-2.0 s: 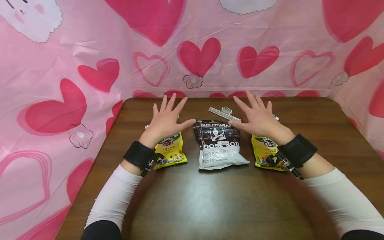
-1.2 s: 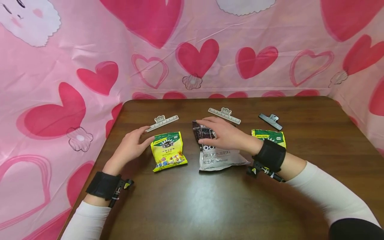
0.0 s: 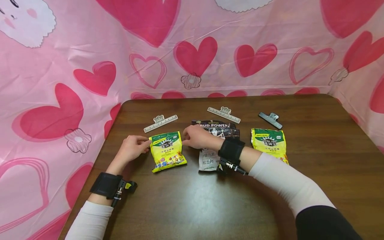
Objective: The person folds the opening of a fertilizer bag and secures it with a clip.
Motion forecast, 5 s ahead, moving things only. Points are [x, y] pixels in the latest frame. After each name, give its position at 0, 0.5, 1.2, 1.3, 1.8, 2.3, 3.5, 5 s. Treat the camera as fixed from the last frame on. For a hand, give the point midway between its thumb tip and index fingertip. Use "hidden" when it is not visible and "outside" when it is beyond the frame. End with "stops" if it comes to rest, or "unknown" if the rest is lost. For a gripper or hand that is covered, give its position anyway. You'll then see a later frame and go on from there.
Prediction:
yellow and green fertilizer bag: [167, 151] [168, 151] [167, 151] [167, 150] [166, 143] [168, 139] [169, 142] [169, 143]
left hand: [146, 142] [148, 143] [148, 141] [148, 141] [145, 133] [147, 132] [150, 133] [154, 137]
right hand: [179, 141] [175, 144] [176, 143] [176, 142] [176, 135] [179, 133] [174, 132] [174, 135]

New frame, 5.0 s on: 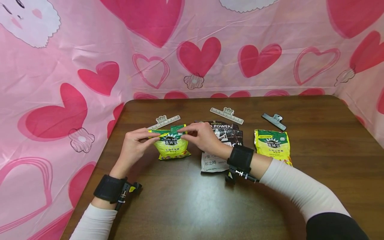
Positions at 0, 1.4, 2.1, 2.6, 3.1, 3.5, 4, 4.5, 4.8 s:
yellow and green fertilizer bag: [172, 144] [172, 148] stops
left hand: [156, 138] [156, 140] [160, 141] [161, 143] stops
right hand: [177, 135] [178, 140] [165, 140] [163, 142] [163, 143] [164, 144] [168, 143] [172, 145] [173, 144]

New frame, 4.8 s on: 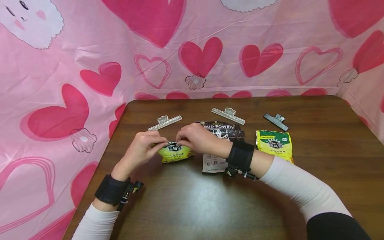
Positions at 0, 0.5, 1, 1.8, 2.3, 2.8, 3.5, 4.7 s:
left hand: [165, 145] [164, 145] [158, 145] [156, 145] [157, 141] [150, 118] [159, 118] [162, 120]
right hand: [174, 144] [174, 145] [179, 143] [183, 142] stops

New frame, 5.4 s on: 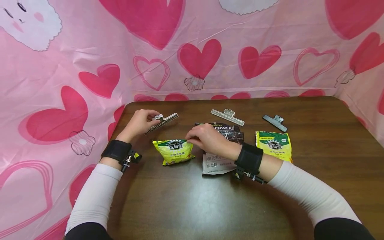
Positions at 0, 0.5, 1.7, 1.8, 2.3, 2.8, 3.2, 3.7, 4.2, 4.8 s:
white piano-pattern clip: [161, 123] [161, 118] [165, 133] [165, 133] [163, 138] [163, 140] [166, 141] [169, 142] stops
left hand: [157, 119] [155, 115] [158, 130] [159, 131] [158, 133] [160, 135] [163, 136] [166, 137] stops

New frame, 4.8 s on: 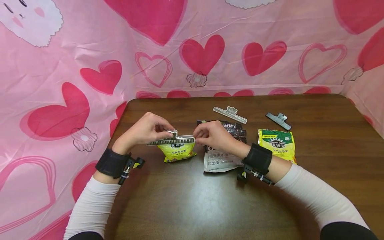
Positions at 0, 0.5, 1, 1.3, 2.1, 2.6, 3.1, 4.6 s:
yellow and green fertilizer bag: [178, 149] [177, 150] [177, 150] [177, 150] [166, 151] [164, 149] [164, 148] [170, 149]
white piano-pattern clip: [171, 140] [171, 140] [172, 139] [171, 139] [160, 137] [159, 135] [159, 135] [155, 136]
left hand: [170, 136] [170, 136] [171, 138] [171, 141] [158, 135] [157, 132] [157, 132] [168, 121]
right hand: [192, 141] [192, 141] [191, 139] [191, 140] [178, 139] [175, 138] [175, 146] [192, 136]

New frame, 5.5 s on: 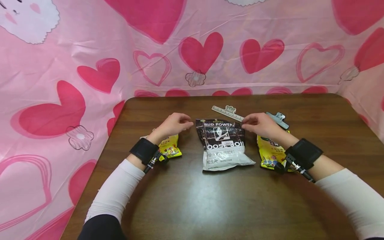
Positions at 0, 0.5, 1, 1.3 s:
left hand: [189, 123] [196, 127] stops

